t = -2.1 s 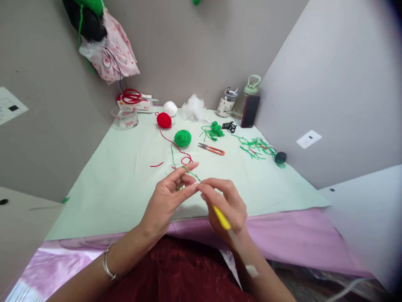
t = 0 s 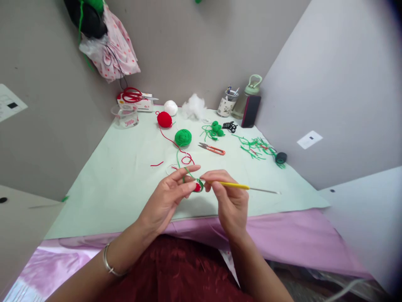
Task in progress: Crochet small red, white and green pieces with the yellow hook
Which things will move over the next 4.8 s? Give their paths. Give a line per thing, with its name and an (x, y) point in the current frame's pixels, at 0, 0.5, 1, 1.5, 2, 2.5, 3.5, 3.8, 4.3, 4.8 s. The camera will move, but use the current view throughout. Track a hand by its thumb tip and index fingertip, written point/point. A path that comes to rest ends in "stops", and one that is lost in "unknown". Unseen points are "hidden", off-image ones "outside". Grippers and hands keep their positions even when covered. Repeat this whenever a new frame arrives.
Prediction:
yellow-handled crochet hook: (233, 185) (241, 181) (240, 179) (242, 189) (234, 198) (238, 176) (240, 194) (239, 202) (239, 180) (239, 183)
right hand: (216, 180)/(207, 181) (221, 177)/(211, 179) (226, 178)/(212, 181) (220, 183)/(209, 181) (213, 186)/(205, 180) (224, 177)/(212, 180) (219, 189)/(207, 185) (214, 193)/(204, 187) (225, 179)/(212, 180) (221, 181)/(210, 180)

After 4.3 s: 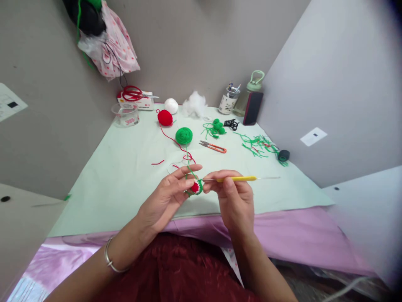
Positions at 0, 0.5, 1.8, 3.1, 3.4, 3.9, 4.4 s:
yellow-handled crochet hook: (240, 179) (240, 182) (217, 210) (243, 181) (243, 182) (243, 183) (245, 185)
left hand: (196, 178)/(200, 168) (200, 180)/(201, 168) (201, 180)/(199, 164) (197, 179)/(198, 175) (198, 180)/(196, 177) (197, 181)/(193, 171) (199, 181)/(194, 172)
right hand: (225, 177)/(213, 179) (222, 180)/(210, 179) (203, 188)/(195, 182) (224, 178)/(214, 178) (223, 179)/(212, 179) (223, 180)/(213, 180) (223, 181)/(212, 182)

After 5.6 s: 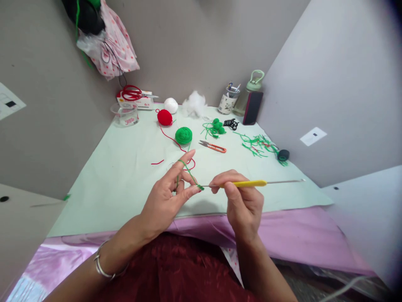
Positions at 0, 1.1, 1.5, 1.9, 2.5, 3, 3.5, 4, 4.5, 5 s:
yellow-handled crochet hook: (248, 183) (229, 192) (237, 192) (235, 190) (247, 185) (248, 186) (248, 187) (231, 178) (231, 188) (233, 178)
small red, white and green crochet piece: (200, 188) (203, 193) (204, 193) (204, 191) (200, 185) (200, 186) (200, 187) (204, 191) (207, 191) (211, 188)
left hand: (202, 185)/(194, 152) (205, 192)/(188, 154) (209, 193)/(198, 163) (208, 190)/(200, 167) (202, 181)/(199, 172) (204, 181)/(200, 171) (203, 182)/(199, 172) (206, 189)/(202, 165) (188, 172)/(187, 155) (128, 146)/(123, 144)
right hand: (227, 183)/(214, 186) (207, 190)/(202, 189) (213, 182)/(207, 182) (211, 184)/(205, 182) (228, 178)/(217, 181) (226, 181)/(213, 185) (224, 183)/(212, 187) (225, 175)/(216, 185) (208, 184)/(211, 183) (214, 177)/(213, 179)

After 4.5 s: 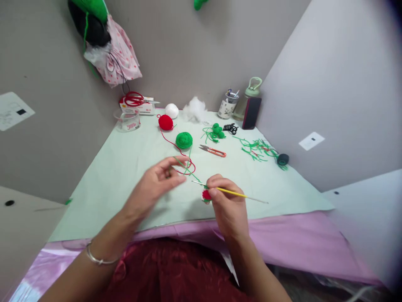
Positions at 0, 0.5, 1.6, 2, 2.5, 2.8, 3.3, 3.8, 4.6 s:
yellow-handled crochet hook: (230, 192) (231, 183) (225, 187) (228, 176) (235, 181) (206, 218) (226, 191) (227, 183) (232, 200)
small red, white and green crochet piece: (207, 195) (210, 192) (196, 183) (195, 184) (193, 182) (194, 183) (195, 186) (195, 186) (188, 183)
left hand: (188, 176)/(187, 160) (130, 151)/(125, 150) (198, 176)/(199, 165) (195, 179)/(199, 170) (193, 179)/(194, 169) (195, 179)/(192, 163) (198, 184)/(194, 166) (196, 182)/(197, 170) (191, 179)/(194, 169)
right hand: (207, 189)/(210, 188) (213, 182)/(213, 184) (203, 181)/(197, 179) (212, 173)/(203, 174) (219, 178)/(204, 179) (196, 196)/(185, 185) (202, 185)/(193, 180) (207, 179)/(199, 179) (207, 188)/(196, 183)

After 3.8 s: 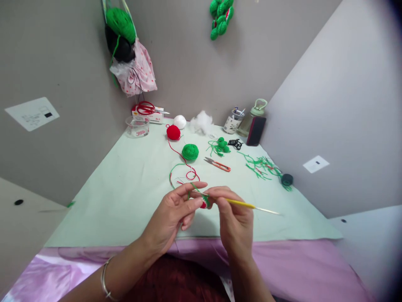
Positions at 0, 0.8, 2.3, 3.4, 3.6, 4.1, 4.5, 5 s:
yellow-handled crochet hook: (239, 203) (243, 221) (218, 240) (226, 234) (250, 209) (246, 197) (242, 240) (252, 227)
small red, white and green crochet piece: (205, 202) (198, 198) hidden hidden (198, 195) (207, 204) (202, 202) (202, 202)
right hand: (218, 196)/(211, 195) (217, 206)/(207, 199) (205, 213)/(198, 203) (210, 208)/(201, 201) (224, 200)/(216, 198) (232, 195)/(221, 197) (216, 218)/(206, 210) (223, 214)/(214, 209)

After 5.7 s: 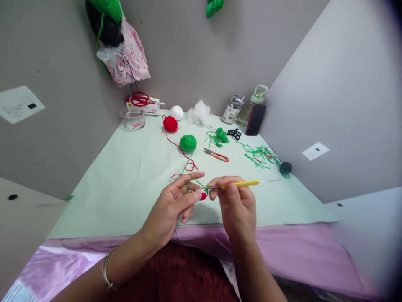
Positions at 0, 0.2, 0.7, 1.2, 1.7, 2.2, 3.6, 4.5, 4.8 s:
yellow-handled crochet hook: (242, 184) (246, 183) (252, 210) (246, 200) (243, 189) (253, 198) (216, 233) (241, 193) (237, 194)
left hand: (208, 190)/(205, 175) (206, 190)/(204, 175) (202, 191)/(197, 173) (205, 192)/(200, 173) stops
right hand: (229, 183)/(217, 185) (234, 182)/(221, 187) (224, 200)/(212, 201) (224, 192)/(213, 190) (227, 187)/(216, 188) (235, 192)/(223, 189) (205, 204)/(196, 197) (222, 187)/(212, 187) (217, 190)/(207, 188)

